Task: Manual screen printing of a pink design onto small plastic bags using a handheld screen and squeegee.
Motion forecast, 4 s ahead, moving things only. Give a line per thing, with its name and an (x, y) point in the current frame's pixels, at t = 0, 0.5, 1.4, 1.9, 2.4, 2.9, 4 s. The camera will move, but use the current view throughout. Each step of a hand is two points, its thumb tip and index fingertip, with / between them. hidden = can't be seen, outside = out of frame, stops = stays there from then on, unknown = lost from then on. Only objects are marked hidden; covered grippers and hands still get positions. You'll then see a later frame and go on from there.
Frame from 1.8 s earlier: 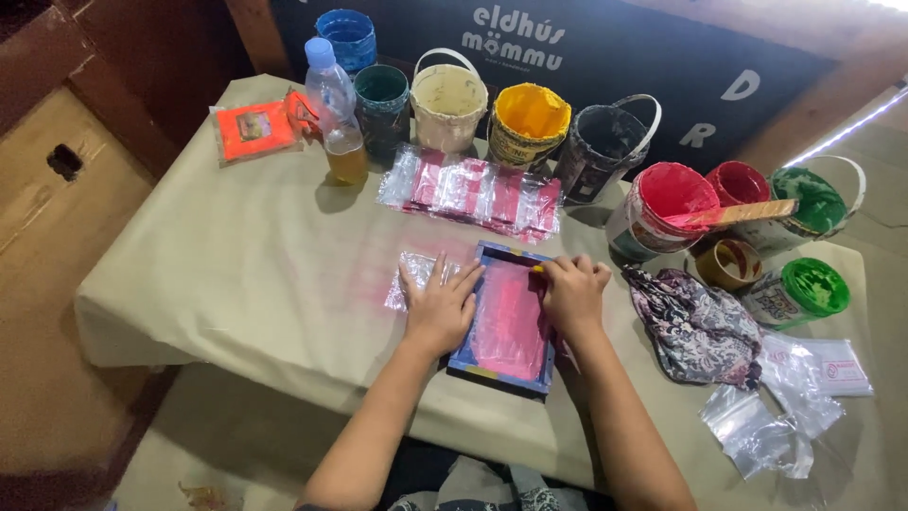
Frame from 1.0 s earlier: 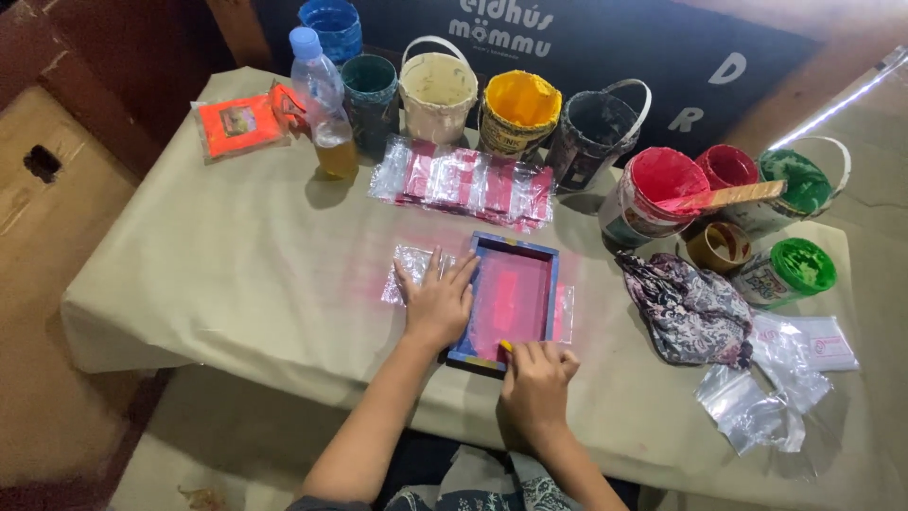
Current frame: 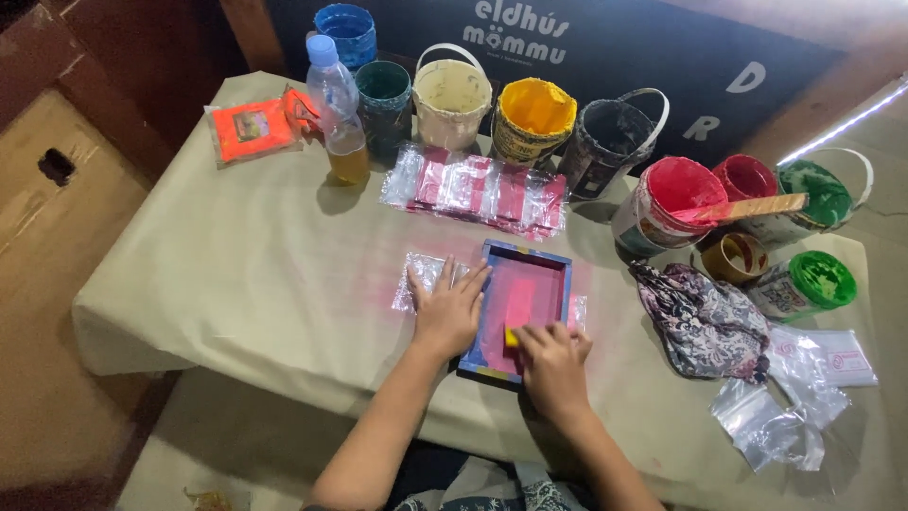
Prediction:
small yellow squeegee: (512, 338) (545, 271) (537, 271) (509, 352) (522, 270) (503, 354) (516, 357)
left hand: (479, 296)/(490, 271) (481, 297)/(488, 269) (481, 292)/(487, 262) (481, 293)/(486, 262) (479, 295)/(487, 266) (481, 294)/(487, 269) (486, 278)/(489, 262)
right hand: (523, 345)/(515, 332) (548, 286)/(544, 281) (542, 282)/(530, 278) (518, 364)/(512, 346) (531, 283)/(521, 273) (515, 362)/(504, 346) (528, 362)/(517, 346)

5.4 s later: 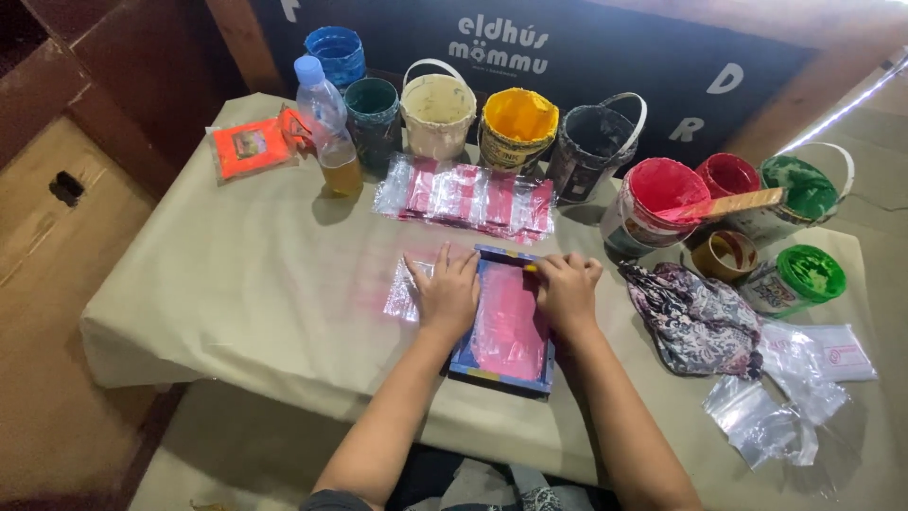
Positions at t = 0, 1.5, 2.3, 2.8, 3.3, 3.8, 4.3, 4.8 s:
small yellow squeegee: (531, 268) (497, 363) (508, 346) (514, 270) (500, 362) (505, 266) (496, 359) (521, 277)
right hand: (544, 282)/(533, 270) (512, 366)/(499, 353) (523, 355)/(511, 340) (523, 280)/(515, 271) (517, 369)/(502, 354) (514, 277)/(506, 271) (512, 365)/(499, 352) (531, 286)/(521, 280)

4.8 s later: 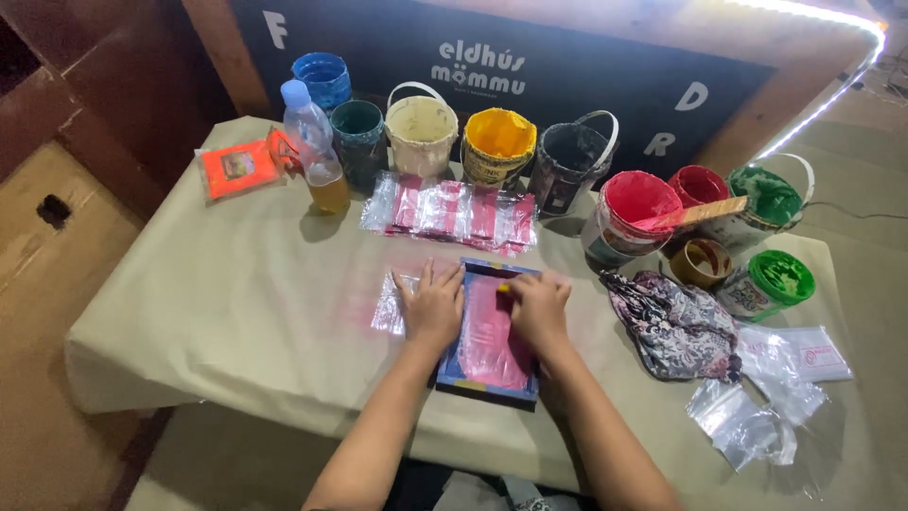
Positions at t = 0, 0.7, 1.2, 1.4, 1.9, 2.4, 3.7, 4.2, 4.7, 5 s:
small yellow squeegee: (505, 288) (508, 311) (502, 348) (501, 377) (519, 279) (508, 369) (509, 328) (502, 351) (509, 282) (490, 335)
right hand: (515, 297)/(505, 291) (518, 322)/(507, 317) (514, 357)/(502, 344) (514, 380)/(500, 369) (530, 287)/(523, 282) (522, 387)/(511, 372) (514, 342)/(506, 332) (514, 358)/(504, 345) (518, 297)/(512, 291) (499, 340)/(491, 333)

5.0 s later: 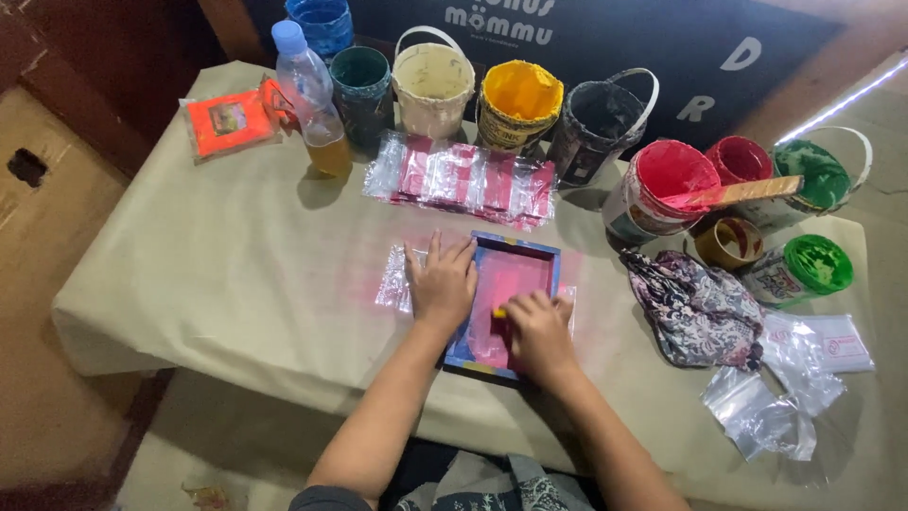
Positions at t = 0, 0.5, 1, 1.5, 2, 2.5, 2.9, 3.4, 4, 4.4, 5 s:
small yellow squeegee: (501, 312) (513, 282) (489, 339) (521, 267) (502, 333) (526, 271) (514, 323) (537, 279) (518, 354) (509, 323) (501, 351)
right hand: (510, 318)/(502, 310) (518, 296)/(511, 291) (502, 346)/(488, 334) (525, 278)/(521, 274) (518, 341)/(502, 330) (536, 290)/(525, 281) (528, 332)/(517, 320) (544, 291)/(537, 287) (528, 366)/(518, 353) (516, 326)/(509, 335) (501, 362)/(502, 344)

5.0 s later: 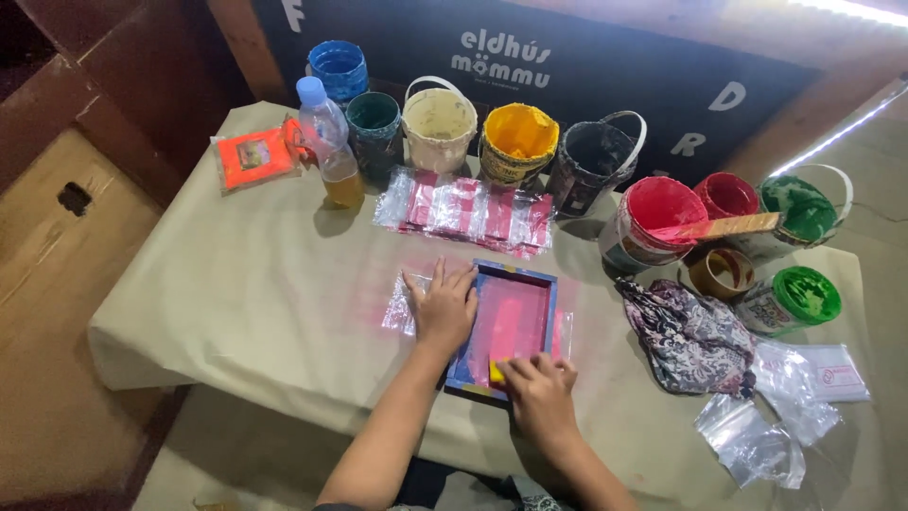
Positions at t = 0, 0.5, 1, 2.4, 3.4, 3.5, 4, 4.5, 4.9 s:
small yellow squeegee: (498, 372) (530, 291) (508, 377) (501, 296) (510, 352) (519, 317) (507, 328) (499, 387) (503, 389)
right hand: (498, 382)/(499, 366) (533, 301)/(530, 295) (523, 384)/(509, 367) (509, 302)/(501, 296) (512, 357)/(502, 357) (520, 325)/(515, 319) (515, 334)/(507, 328) (501, 396)/(497, 384) (520, 373)/(517, 356)

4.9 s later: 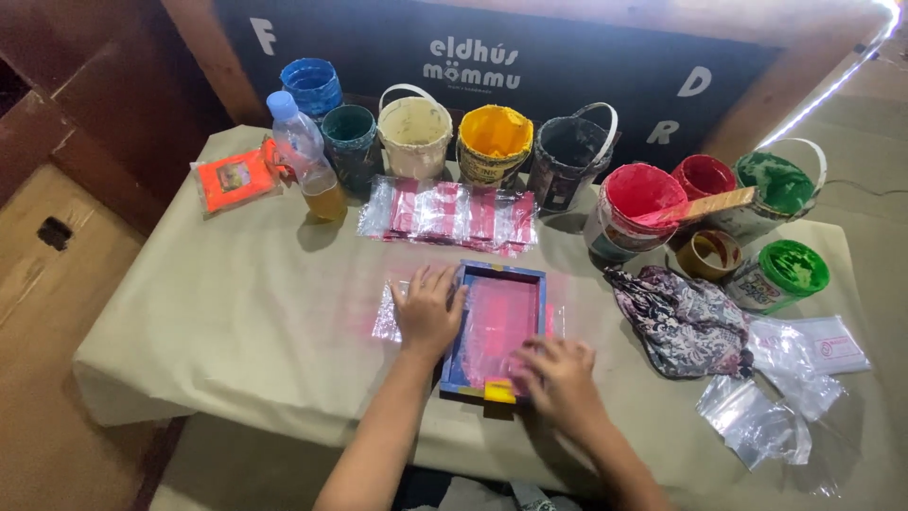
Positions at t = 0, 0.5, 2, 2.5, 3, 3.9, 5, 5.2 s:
blue screen printing frame with pink mesh: (495, 332) (496, 335) (493, 331) (493, 333) (493, 332) (490, 330) (435, 318) (426, 317)
left hand: (465, 289)/(457, 266) (465, 310)/(446, 313) (458, 309)/(442, 320) (457, 309)/(442, 321) (456, 310)/(441, 320) (452, 307)/(439, 319) (399, 295)/(396, 303) (395, 296)/(378, 313)
right hand: (515, 375)/(511, 358) (565, 297)/(560, 291) (559, 315)/(560, 312) (558, 316)/(559, 312) (558, 315)/(559, 313) (556, 316)/(558, 313) (500, 345)/(499, 335) (518, 346)/(506, 336)

